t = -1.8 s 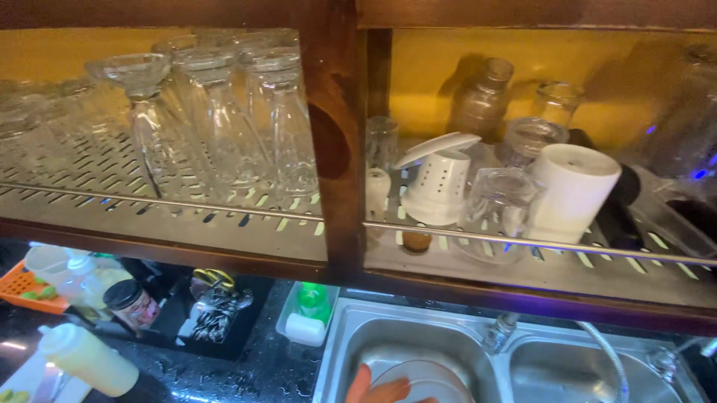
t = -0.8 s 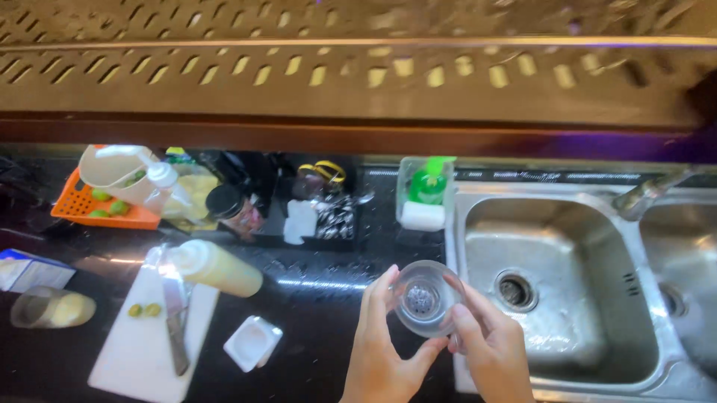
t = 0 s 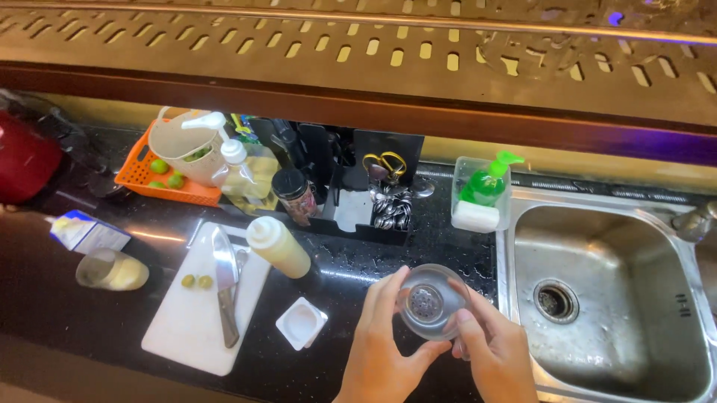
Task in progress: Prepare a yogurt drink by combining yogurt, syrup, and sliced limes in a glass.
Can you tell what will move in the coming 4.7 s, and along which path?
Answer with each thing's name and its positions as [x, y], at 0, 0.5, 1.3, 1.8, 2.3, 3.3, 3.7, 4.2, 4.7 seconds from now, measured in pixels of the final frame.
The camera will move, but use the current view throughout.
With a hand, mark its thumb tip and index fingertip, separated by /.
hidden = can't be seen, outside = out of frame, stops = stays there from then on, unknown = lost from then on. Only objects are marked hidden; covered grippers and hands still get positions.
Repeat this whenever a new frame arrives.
clear plastic shaker strainer top: [431, 302] [309, 260] [202, 260] [93, 244] [100, 259] [113, 257] stops
small clear plastic cap: hidden [319, 293] [202, 291] [84, 271] [124, 259] [176, 242] stops
small lime half: [188, 281] [188, 281] [188, 281] [188, 281] [188, 281] [182, 273] [179, 270] [172, 274] [127, 263]
left hand: [443, 347]/[405, 268] [313, 294]/[280, 227] [199, 297]/[168, 235] [84, 271]/[63, 219] [94, 281]/[86, 238] [125, 281]/[113, 238] [120, 285]/[115, 233] [110, 275]/[85, 231] [116, 282]/[99, 236]
right hand: [464, 315]/[455, 285] [346, 276]/[345, 249] [252, 269]/[259, 246] [137, 259]/[156, 236] [132, 270]/[148, 262] [189, 253]/[209, 238] [196, 279]/[211, 273] [180, 289]/[199, 277] [142, 280]/[162, 265]

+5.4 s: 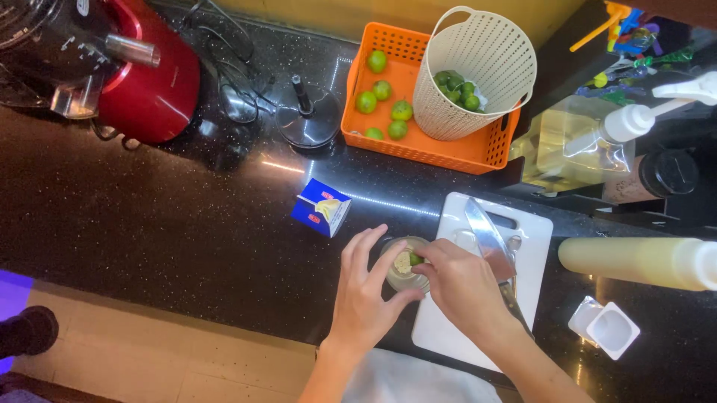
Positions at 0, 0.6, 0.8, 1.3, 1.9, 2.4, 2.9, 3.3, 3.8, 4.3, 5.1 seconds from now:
small lime half: [416, 257] [410, 257] [410, 258] [421, 258] [419, 246] [408, 250] [410, 253] [413, 250] [412, 252] [416, 260] [507, 252]
left hand: [416, 291]/[403, 244] [424, 308]/[398, 236] [424, 302]/[397, 235] [426, 310]/[396, 232] [423, 306]/[397, 231] [419, 303]/[395, 232] [418, 301]/[393, 231] [421, 301]/[393, 233] [421, 298]/[392, 232] [419, 298]/[389, 230] [425, 297]/[391, 227]
right hand: [418, 268]/[418, 256] [417, 263]/[417, 259] [412, 262]/[422, 261] [428, 264]/[420, 254] [421, 256]/[421, 250] [414, 258]/[413, 252] [420, 260]/[417, 255] [419, 257]/[416, 246] [419, 258]/[416, 252] [422, 268]/[421, 258] [508, 256]/[515, 249]

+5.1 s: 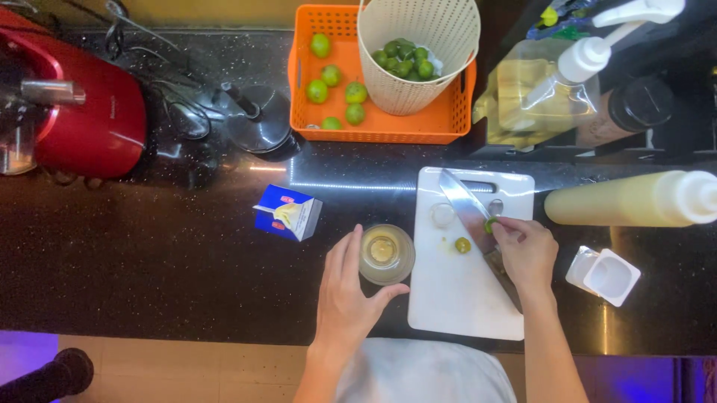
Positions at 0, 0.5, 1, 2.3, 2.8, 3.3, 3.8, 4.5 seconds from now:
small lime half: [462, 245] [461, 244] [423, 253] [387, 251] [385, 251] [382, 254] [382, 248] [385, 254]
left hand: [406, 290]/[357, 226] [402, 280]/[356, 226] [379, 269]/[359, 235] [407, 290]/[382, 242] [411, 303]/[371, 227] stops
right hand: [493, 228]/[500, 219] [451, 252]/[466, 240] [421, 269]/[420, 240] [396, 260]/[399, 243] [394, 260]/[392, 245] [395, 258]/[391, 251] [392, 259]/[393, 247] [395, 265]/[400, 253]

